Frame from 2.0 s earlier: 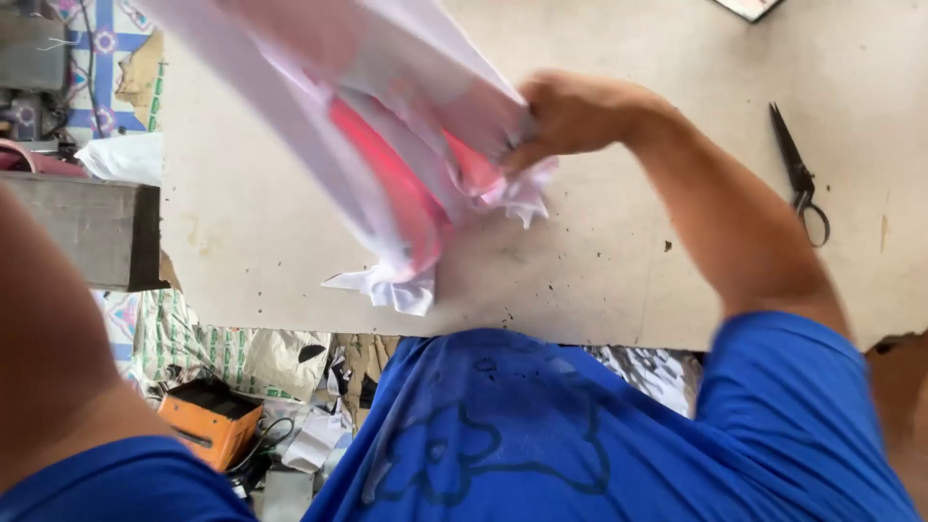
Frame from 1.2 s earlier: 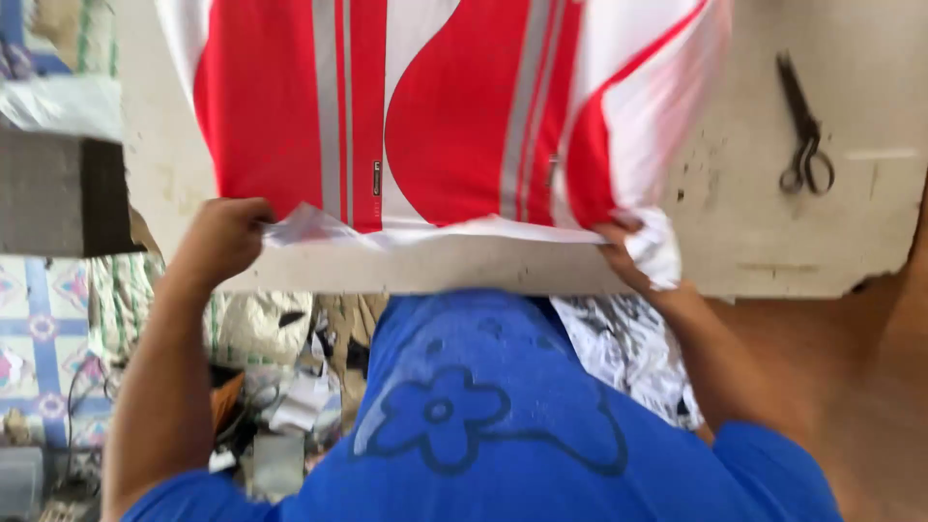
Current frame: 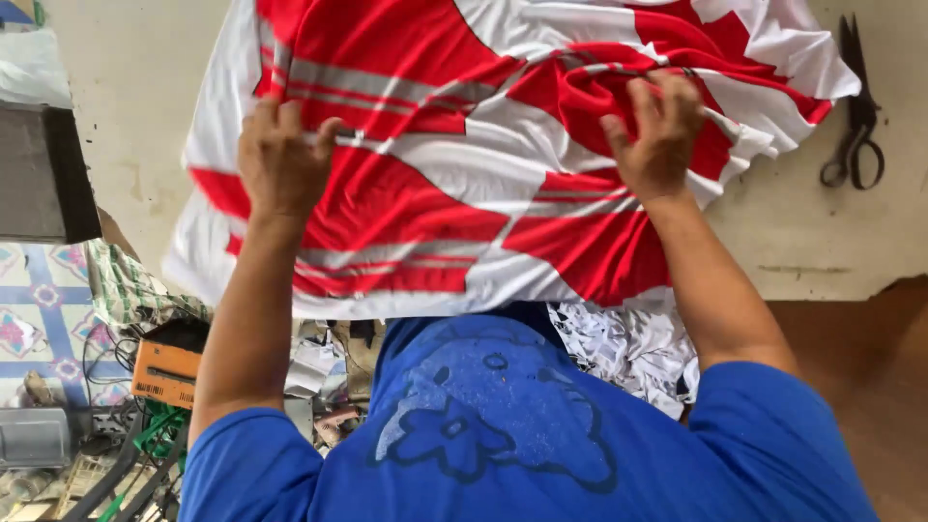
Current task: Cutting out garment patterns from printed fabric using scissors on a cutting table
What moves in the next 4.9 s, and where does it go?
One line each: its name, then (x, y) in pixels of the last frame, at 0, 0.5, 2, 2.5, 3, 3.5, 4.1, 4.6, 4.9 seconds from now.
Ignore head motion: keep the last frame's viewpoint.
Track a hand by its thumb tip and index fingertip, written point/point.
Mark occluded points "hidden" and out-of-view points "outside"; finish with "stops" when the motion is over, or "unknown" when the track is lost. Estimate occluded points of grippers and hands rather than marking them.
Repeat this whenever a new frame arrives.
black tailor's scissors: (858, 110) (858, 110) (858, 110) (858, 110) (858, 110) (858, 110) (858, 110) (859, 137) (785, 262)
red and white printed fabric sheet: (486, 152) (448, 57) hidden hidden (453, 143) (463, 148) (473, 163) (384, 187) (384, 187)
left hand: (329, 120)/(289, 137) outside unknown
right hand: (596, 125)/(616, 95) outside unknown

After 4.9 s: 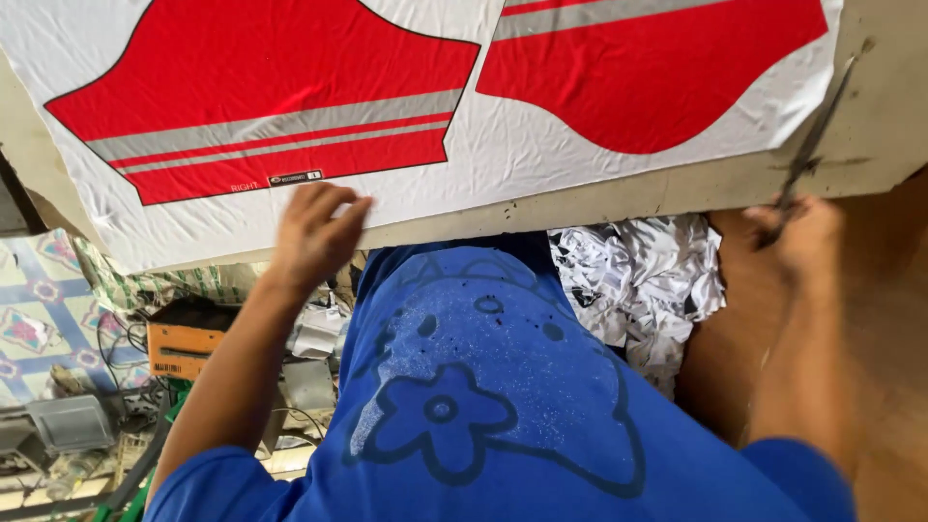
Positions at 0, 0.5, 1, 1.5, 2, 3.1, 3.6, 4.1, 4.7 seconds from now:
black tailor's scissors: (806, 152) (483, 253) (445, 220) (402, 185) (418, 161) (424, 79) outside outside outside
red and white printed fabric sheet: (428, 94) (428, 94) (428, 94) (428, 94) (428, 94) (428, 94) (428, 94) (392, 65) (358, 63)
left hand: (352, 202)/(365, 197) (459, 217)/(448, 216) (458, 217)/(448, 219) (451, 217)/(437, 220) (421, 196)/(420, 177) (417, 198)/(416, 174) (424, 204)/(397, 122) (259, 11)/outside (230, 25)/outside
right hand: (738, 208)/(760, 205) (488, 308)/(512, 278) (468, 259)/(499, 267) (443, 204)/(469, 224) (427, 173)/(438, 203) (466, 125)/(494, 149) (482, 69)/(522, 62) (407, 19)/(456, 28) outside/(407, 10)

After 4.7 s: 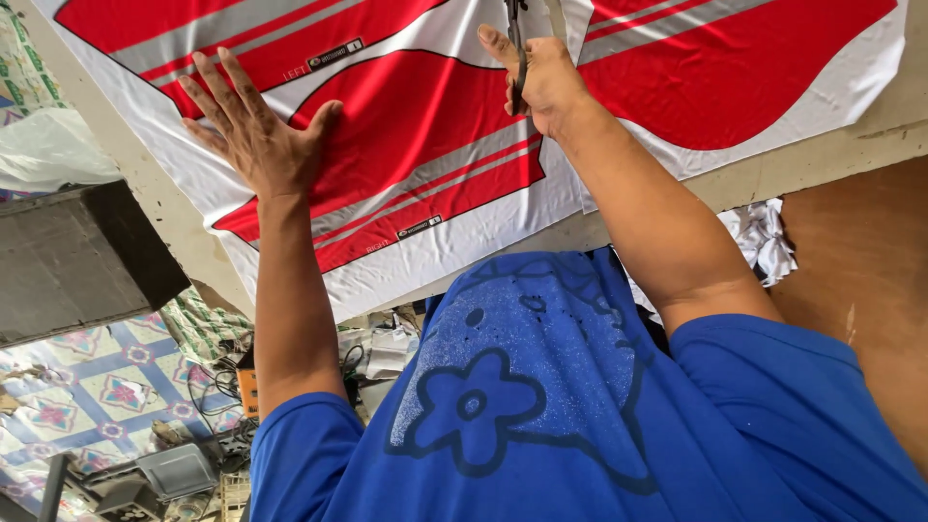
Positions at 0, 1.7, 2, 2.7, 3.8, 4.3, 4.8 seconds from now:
black tailor's scissors: (516, 36) outside outside hidden outside stops
red and white printed fabric sheet: (435, 109) (363, 30) (403, 99) (443, 93) (461, 89) (494, 29) (387, 75)
left hand: (340, 105)/(220, 54) (335, 120)/(226, 57) (523, 198)/(497, 152) (409, 34)/outside (371, 295)/(350, 268) (474, 165)/(476, 148) (407, 84)/(373, 56)
right hand: (480, 24)/(515, 64) outside outside outside (684, 171)/(671, 163) (589, 8)/outside outside

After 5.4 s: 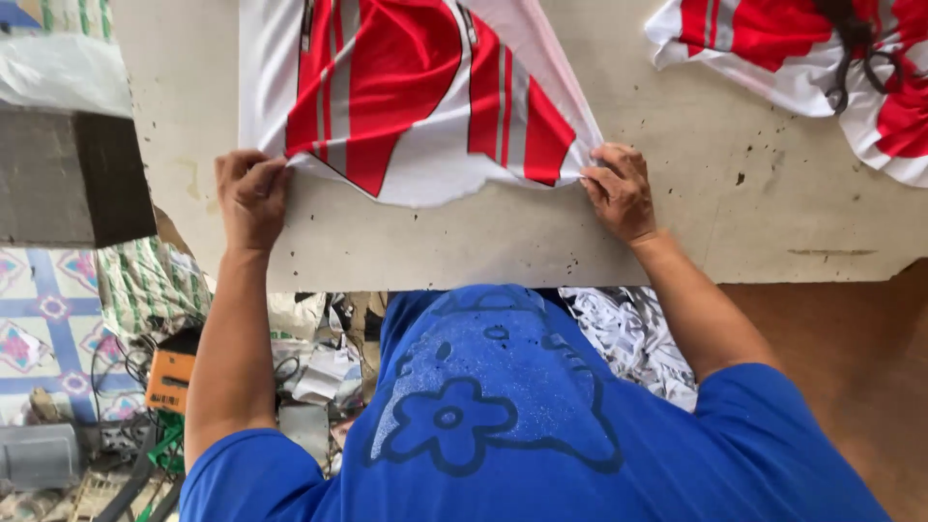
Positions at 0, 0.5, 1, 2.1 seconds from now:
red and white printed fabric sheet: (413, 87) (430, 157) outside (443, 123)
left hand: (294, 174)/(282, 156) (130, 41)/(126, 42) unknown
right hand: (583, 182)/(587, 168) (731, 22)/(714, 19) outside (631, 233)/(628, 224)

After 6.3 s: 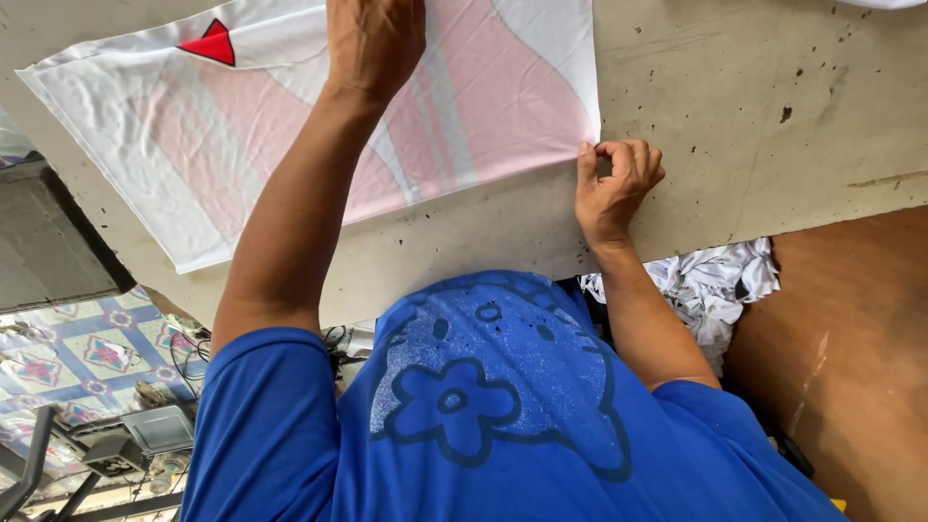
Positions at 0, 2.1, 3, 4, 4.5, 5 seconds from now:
red and white printed fabric sheet: (341, 123) (363, 109) (363, 109) (363, 109) (363, 109) (346, 104)
right hand: (588, 144)/(597, 159) (572, 45)/(577, 11) (703, 89)/(735, 34) outside (390, 57)/(392, 56) (207, 9)/(218, 10)

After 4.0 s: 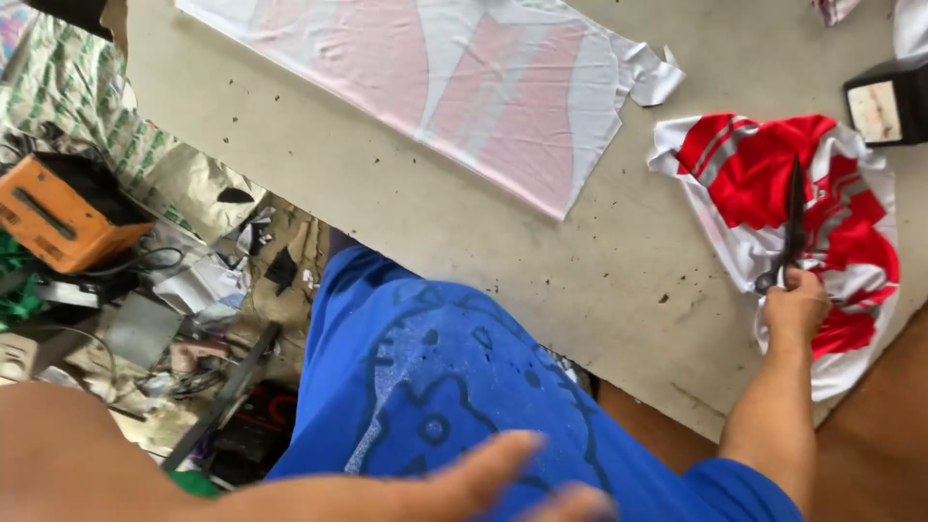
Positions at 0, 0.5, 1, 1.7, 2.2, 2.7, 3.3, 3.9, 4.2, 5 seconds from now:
black tailor's scissors: (793, 232) (770, 192) (770, 192) hidden hidden (795, 296) (623, 274) (384, 178) (385, 155) (385, 151)
red and white printed fabric sheet: (450, 80) (450, 80) (416, 55) (414, 69) stops
right hand: (782, 293)/(788, 275) (492, 28)/(492, 30) outside (644, 219)/(648, 202) unknown

